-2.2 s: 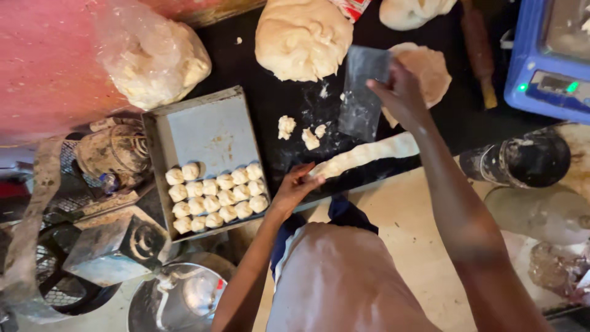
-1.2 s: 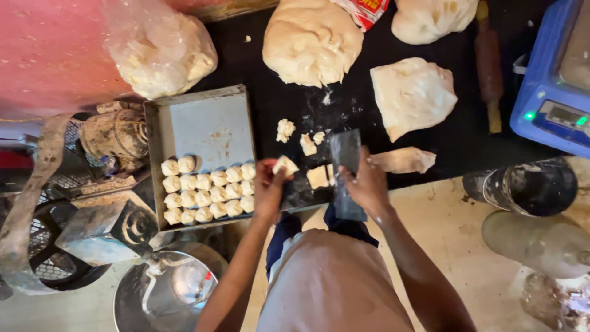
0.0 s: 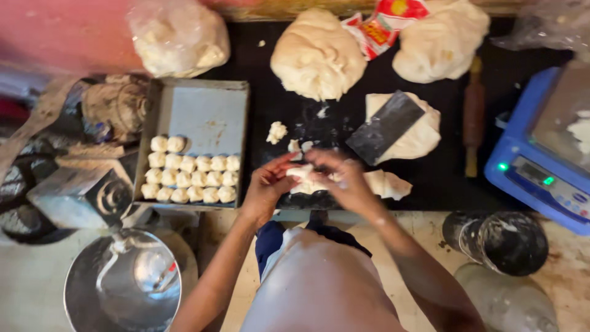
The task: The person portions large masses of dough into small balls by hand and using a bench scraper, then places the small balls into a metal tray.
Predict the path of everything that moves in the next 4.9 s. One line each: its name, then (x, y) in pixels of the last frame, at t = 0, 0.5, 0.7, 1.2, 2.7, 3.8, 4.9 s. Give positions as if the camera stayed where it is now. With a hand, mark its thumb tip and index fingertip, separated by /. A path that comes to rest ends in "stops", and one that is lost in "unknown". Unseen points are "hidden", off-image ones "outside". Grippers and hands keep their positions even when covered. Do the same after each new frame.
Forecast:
small dough piece: (302, 176) (243, 176) (238, 179) (262, 158) (182, 177) (188, 151) (188, 151)
small dough scrap: (294, 147) (289, 149) stops
left hand: (293, 182)/(294, 159) (226, 188)/(231, 168) (228, 188)/(222, 176) (252, 163)/(254, 155) (119, 179)/(129, 156) (249, 174)/(252, 160) (289, 174)/(293, 163)
right hand: (315, 172)/(313, 154) (236, 176)/(231, 165) (230, 176)/(223, 168) (291, 155)/(288, 148) (173, 181)/(162, 171) (285, 173)/(281, 156) (300, 170)/(309, 146)

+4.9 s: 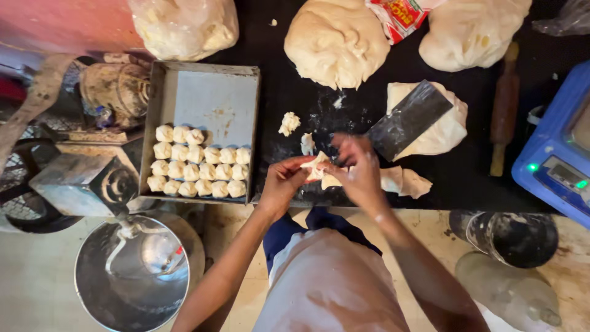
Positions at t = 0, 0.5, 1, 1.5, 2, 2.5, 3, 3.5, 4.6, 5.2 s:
small dough piece: (318, 168) (285, 175) (234, 166) (199, 165) (209, 135) stops
small dough piece: hidden hidden hidden hidden hidden (315, 153) (270, 149) (301, 156) (321, 151) (263, 159)
left hand: (311, 170)/(315, 158) (282, 184)/(289, 166) (231, 176)/(239, 151) (195, 172)/(192, 136) (200, 147)/(198, 129) (263, 165)/(265, 148) (263, 146)/(268, 143) (304, 155)/(310, 145) (315, 149)/(313, 139) (257, 164)/(274, 151)
right hand: (326, 168)/(335, 142) (297, 178)/(293, 151) (246, 187)/(235, 179) (189, 186)/(180, 156) (233, 139)/(233, 122) (313, 162)/(313, 152) (298, 165)/(294, 156) (319, 181)/(314, 160) (326, 165)/(328, 144) (267, 187)/(263, 175)

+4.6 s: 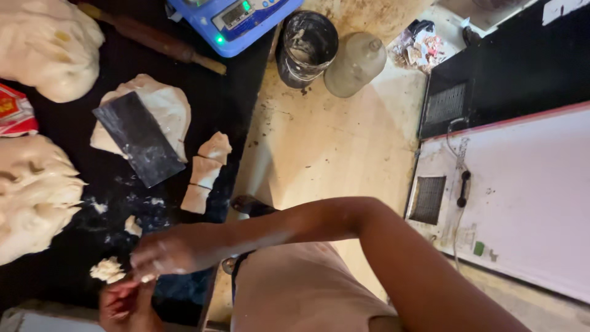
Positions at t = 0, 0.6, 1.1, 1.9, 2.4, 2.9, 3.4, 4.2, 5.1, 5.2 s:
small dough piece: (146, 277) outside outside outside stops
small dough piece: hidden hidden hidden (184, 217) (150, 295) (154, 305) (155, 300) outside outside outside
small dough scrap: (133, 225) (133, 225) (133, 225) (133, 225) (163, 257) hidden hidden (158, 250) stops
left hand: (146, 277)/(132, 279) outside/(131, 328) outside outside (136, 317)/(126, 302) (155, 309)/(144, 301) (150, 315)/(132, 322) outside outside outside
right hand: (155, 283)/(132, 277) outside outside (180, 228)/(166, 227) (160, 269)/(149, 273) (173, 319)/(141, 324) (170, 311)/(161, 307) outside (160, 292)/(141, 292) (193, 266)/(176, 263)

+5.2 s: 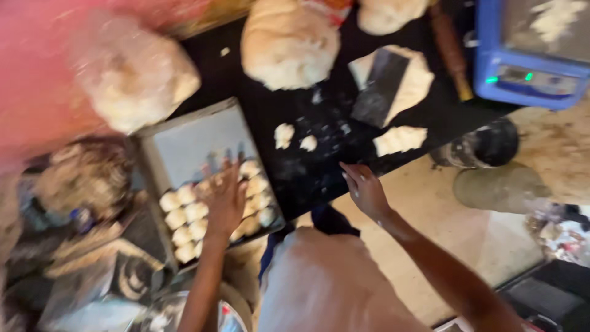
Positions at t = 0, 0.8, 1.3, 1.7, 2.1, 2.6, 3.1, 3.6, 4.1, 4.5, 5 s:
small dough piece: hidden (333, 168) (266, 174) (307, 181) (280, 186) (219, 210) (196, 191) (175, 173) (187, 177) stops
small dough piece: hidden (431, 141) (431, 141) (431, 141) (431, 141) (431, 141) (431, 141) (431, 141) (358, 151) (330, 160) (326, 174)
left hand: (245, 187)/(236, 165) (350, 171)/(352, 148) (294, 184)/(280, 170) (304, 190)/(291, 175) (284, 205)/(279, 182) (168, 250)/(151, 219) (180, 191)/(174, 178) (231, 156)/(214, 138) (345, 144)/(344, 135) (335, 162)/(329, 150) (328, 174)/(321, 157)
right hand: (349, 178)/(344, 164) (364, 161)/(361, 142) (359, 205)/(346, 179) (336, 208)/(324, 202) (298, 216)/(287, 215) (218, 227)/(194, 218) (207, 175)/(197, 167) (442, 137)/(442, 135) (379, 154)/(383, 141) (356, 172)/(352, 158) (351, 180)/(339, 170)

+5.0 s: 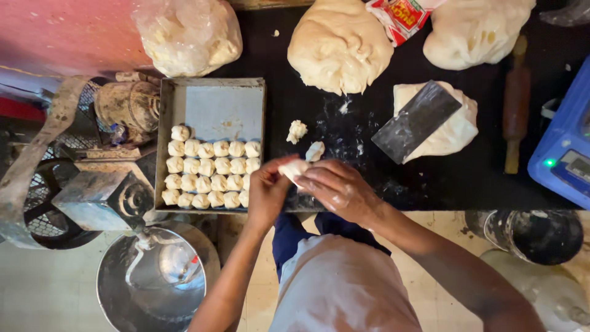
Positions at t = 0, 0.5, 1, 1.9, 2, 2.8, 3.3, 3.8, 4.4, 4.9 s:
small dough piece: (295, 171) (296, 167) (282, 168) (232, 171) (198, 170) (199, 125) stops
ragged dough lump: (296, 131) (296, 131) (296, 131) (296, 131) (296, 131) (296, 131) (287, 135) (310, 139) (329, 163) (309, 160)
small dough scrap: (315, 151) (315, 151) (315, 151) (315, 151) (315, 151) (318, 137) (315, 140) (322, 151) (316, 141) (316, 141)
left hand: (294, 172)/(296, 153) (297, 180)/(292, 170) (282, 175)/(280, 161) (209, 176)/(223, 153) (159, 158)/(180, 137) (262, 128)/(265, 117) (290, 139)/(293, 127) (307, 144)/(308, 131) (329, 175)/(325, 142) (303, 176)/(310, 154)
right hand: (306, 185)/(297, 171) (300, 172)/(297, 159) (286, 176)/(282, 161) (205, 184)/(201, 154) (194, 186)/(179, 169) (305, 145)/(316, 130) (320, 148)/(324, 139) (327, 164)/(325, 158) (334, 165)/(333, 142) (316, 167)/(309, 147)

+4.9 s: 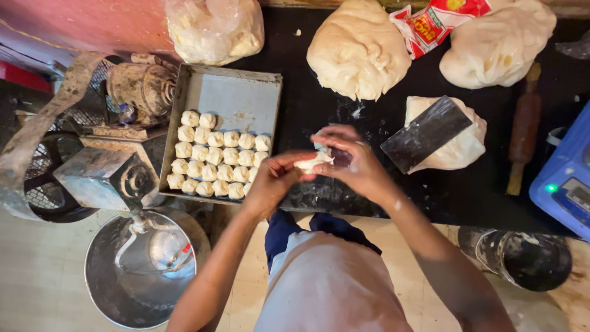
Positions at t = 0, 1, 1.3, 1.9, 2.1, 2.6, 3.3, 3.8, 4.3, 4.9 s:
ragged dough lump: (313, 162) (250, 160) (209, 169) (220, 121) stops
small dough scrap: (320, 144) (320, 144) (320, 144) (320, 144) (320, 144) (331, 141) (315, 161) (320, 159) (303, 158) (253, 169)
left hand: (309, 176)/(316, 156) (233, 168)/(247, 149) (174, 149)/(199, 135) (162, 163)/(166, 148) (198, 138)/(200, 123) (319, 135)/(318, 119) (319, 160)/(326, 150) (318, 174)/(318, 159) (305, 166)/(302, 154) (245, 174)/(258, 156)
right hand: (321, 169)/(316, 149) (242, 160)/(233, 135) (207, 174)/(193, 155) (221, 84)/(224, 83) (246, 116)/(247, 115) (331, 157)/(350, 136) (332, 168)/(320, 151) (328, 164)/(326, 150) (321, 165)/(321, 144) (252, 167)/(250, 140)

